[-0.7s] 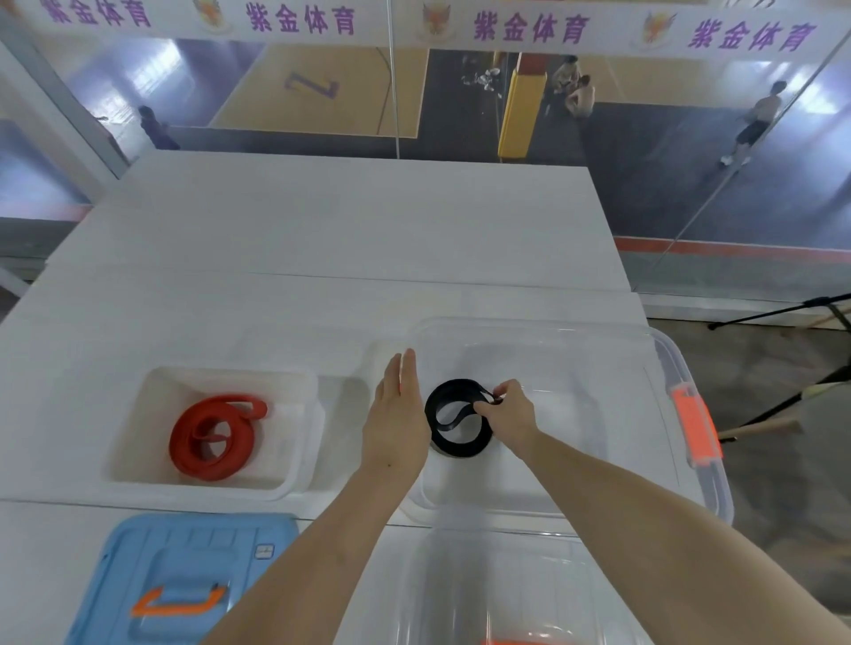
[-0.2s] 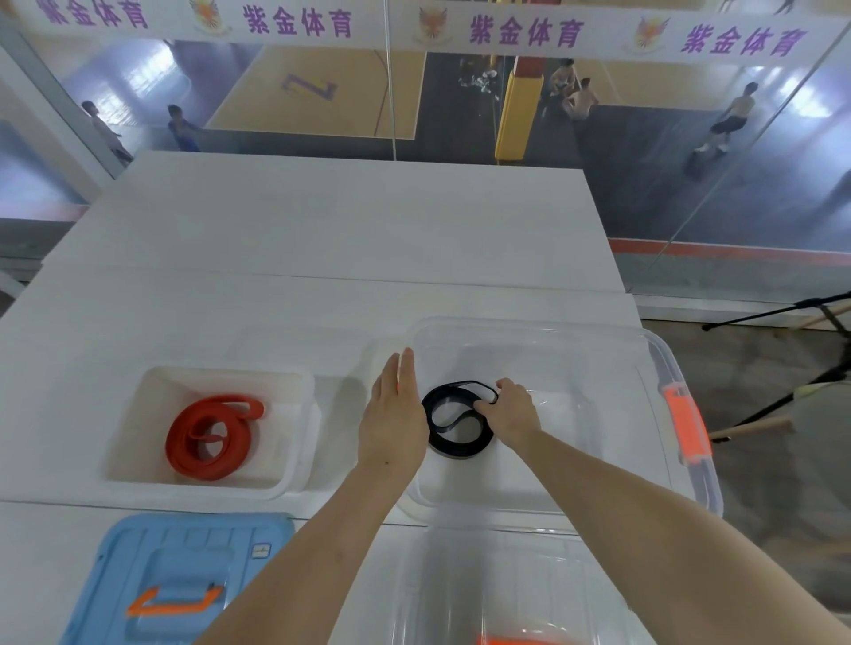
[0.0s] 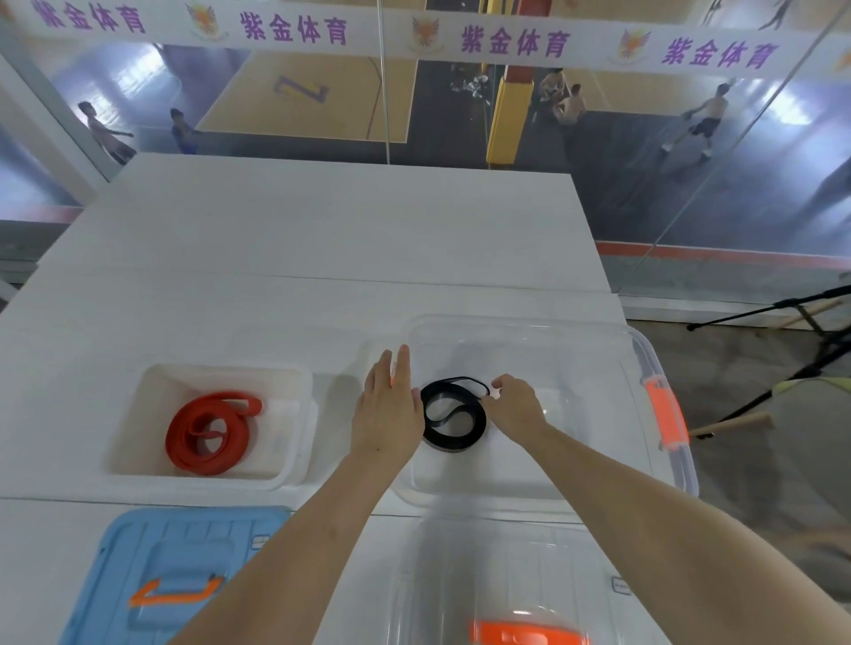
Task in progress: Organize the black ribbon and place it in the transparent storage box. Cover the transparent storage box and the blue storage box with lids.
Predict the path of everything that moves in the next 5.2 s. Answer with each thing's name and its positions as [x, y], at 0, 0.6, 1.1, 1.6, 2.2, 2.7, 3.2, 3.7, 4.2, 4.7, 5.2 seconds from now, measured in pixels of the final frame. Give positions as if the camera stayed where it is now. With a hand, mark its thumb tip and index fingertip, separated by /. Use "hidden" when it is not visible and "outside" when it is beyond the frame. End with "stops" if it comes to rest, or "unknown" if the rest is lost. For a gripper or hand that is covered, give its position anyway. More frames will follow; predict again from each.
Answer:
transparent lid with orange handle: [519, 592] [519, 592] [519, 592] [503, 608] [524, 541] [511, 399] [515, 393] [519, 404] [528, 410] [536, 415] [536, 415]
left hand: [412, 389]/[397, 347] [428, 557]/[430, 502] outside/[401, 608] outside/[400, 624] outside/[392, 612] [425, 436]/[394, 395] [436, 426]/[416, 386] [445, 444]/[415, 399] [454, 448]/[422, 406] [390, 619]/[363, 553] outside/[107, 593]
right hand: [486, 397]/[496, 383] [570, 535]/[566, 511] outside outside outside [664, 438]/[670, 415] [626, 440]/[645, 403] [625, 455]/[645, 414] [629, 458]/[646, 418] [508, 603]/[509, 547] outside/[242, 609]

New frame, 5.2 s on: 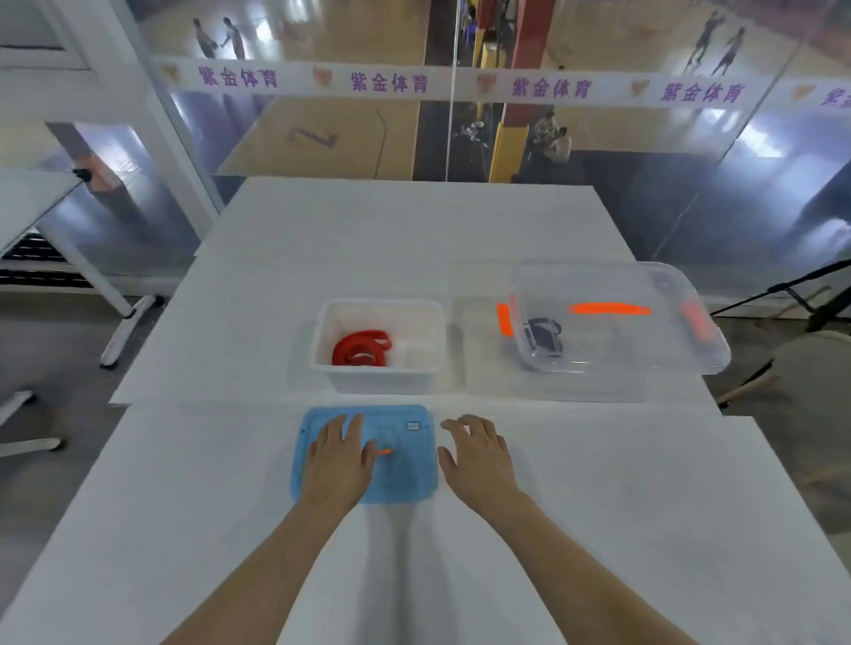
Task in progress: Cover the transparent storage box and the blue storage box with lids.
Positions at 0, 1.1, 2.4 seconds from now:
blue lid with orange handle: [368, 453] [360, 455] [377, 334]
left hand: [371, 443]/[355, 418] [309, 453]/[297, 435] [342, 359]/[330, 339]
right hand: [444, 448]/[446, 422] [408, 460]/[419, 446] [411, 358]/[422, 344]

